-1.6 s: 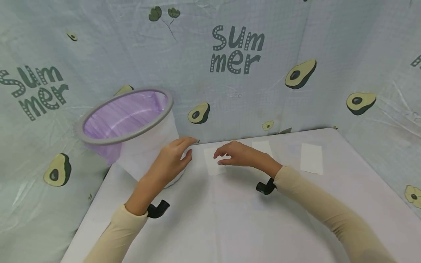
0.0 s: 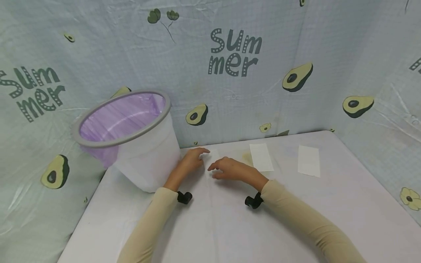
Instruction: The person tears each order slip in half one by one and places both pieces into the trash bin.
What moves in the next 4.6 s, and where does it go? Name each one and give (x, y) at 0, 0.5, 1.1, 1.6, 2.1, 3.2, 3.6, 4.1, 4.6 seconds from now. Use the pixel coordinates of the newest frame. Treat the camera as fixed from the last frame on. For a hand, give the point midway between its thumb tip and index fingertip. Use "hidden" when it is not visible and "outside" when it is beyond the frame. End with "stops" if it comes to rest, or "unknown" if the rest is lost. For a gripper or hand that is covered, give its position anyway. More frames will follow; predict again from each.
white paper order slip: (211, 160) (214, 162) (214, 164) (214, 165) (217, 166) (221, 162) (224, 162) stops
left hand: (202, 157) (203, 163) (206, 166) (207, 168) (209, 166) (215, 156) (219, 155) stops
right hand: (208, 174) (219, 171) (217, 170) (217, 174) (221, 168) (220, 156) (222, 155) (220, 155) (221, 151)

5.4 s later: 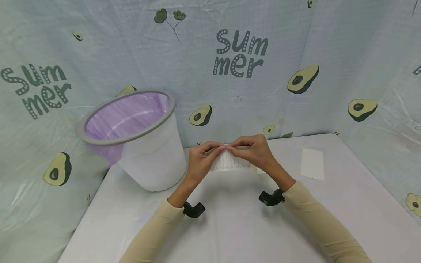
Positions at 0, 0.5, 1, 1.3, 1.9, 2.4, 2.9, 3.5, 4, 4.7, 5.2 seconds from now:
white paper order slip: (228, 161) (225, 159) (220, 161) (222, 160) (227, 157) (225, 155) (220, 154) (222, 153) (221, 154) (220, 152) (215, 152)
left hand: (222, 148) (217, 147) (213, 149) (215, 151) (220, 148) (218, 145) (211, 143) (210, 144) (208, 142) (206, 142) (200, 141)
right hand: (226, 149) (223, 149) (219, 150) (222, 150) (226, 149) (224, 147) (223, 142) (226, 142) (230, 143) (229, 139) (230, 138)

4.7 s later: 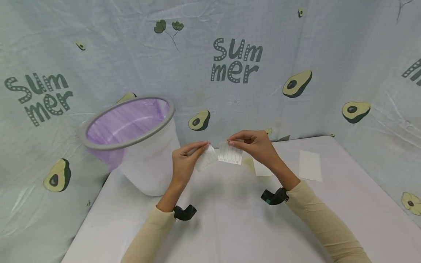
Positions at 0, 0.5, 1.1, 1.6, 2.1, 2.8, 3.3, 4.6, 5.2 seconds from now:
white paper order slip: (218, 156) (213, 155) (195, 160) (190, 163) (183, 163) (175, 164) (168, 164) (139, 130) (118, 117)
torn half of white order slip: hidden hidden (239, 148) (241, 151) (243, 154) (256, 161) (262, 163) hidden hidden
left hand: (204, 146) (198, 145) (193, 147) (187, 151) (181, 153) (178, 154) (174, 156) (145, 113) (124, 100)
right hand: (227, 142) (227, 141) (235, 137) (236, 140) (237, 146) (245, 157) (247, 159) (194, 135) (159, 112)

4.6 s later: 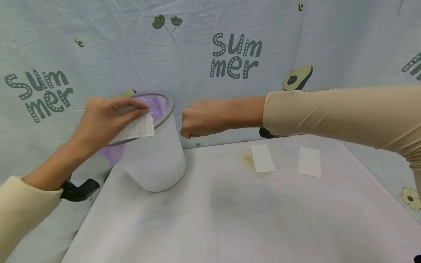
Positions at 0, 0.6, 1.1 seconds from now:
white paper order slip: (137, 127) (117, 114) (112, 111)
left hand: (143, 110) (122, 97) (116, 95)
right hand: (194, 131) (158, 109) (137, 98)

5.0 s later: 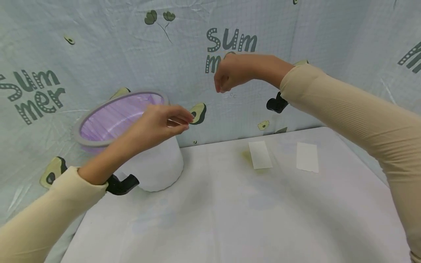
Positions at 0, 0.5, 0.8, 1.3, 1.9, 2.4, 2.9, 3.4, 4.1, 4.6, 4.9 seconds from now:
white paper order slip: (260, 155) (260, 155) (260, 155) (260, 155) (260, 155) (260, 155) (258, 155) (255, 155) (252, 157) (252, 159) (252, 164)
left hand: (187, 125) (194, 130) (194, 130) (198, 133) (208, 131) (217, 139) (244, 158) (258, 167) (246, 165) (247, 166) (247, 168)
right hand: (218, 92) (229, 95) (237, 100) (246, 107) (255, 125) (257, 145) (257, 153) (256, 153) (256, 161) (257, 164) (254, 166)

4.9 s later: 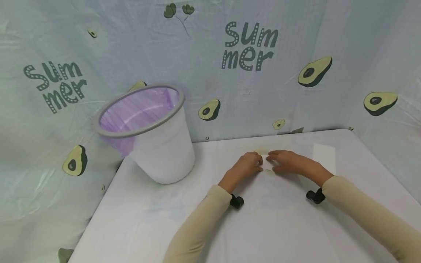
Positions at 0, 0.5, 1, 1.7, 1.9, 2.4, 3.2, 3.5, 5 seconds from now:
white paper order slip: (266, 163) (269, 165) (266, 168) (265, 165) (264, 166) (260, 166) (256, 164) (251, 161) (240, 154)
left hand: (259, 167) (262, 168) (257, 159) (257, 157) (256, 156) (255, 158) (251, 153) (247, 151) (233, 145)
right hand: (267, 165) (270, 167) (265, 164) (265, 161) (264, 159) (260, 160) (256, 154) (252, 151) (238, 146)

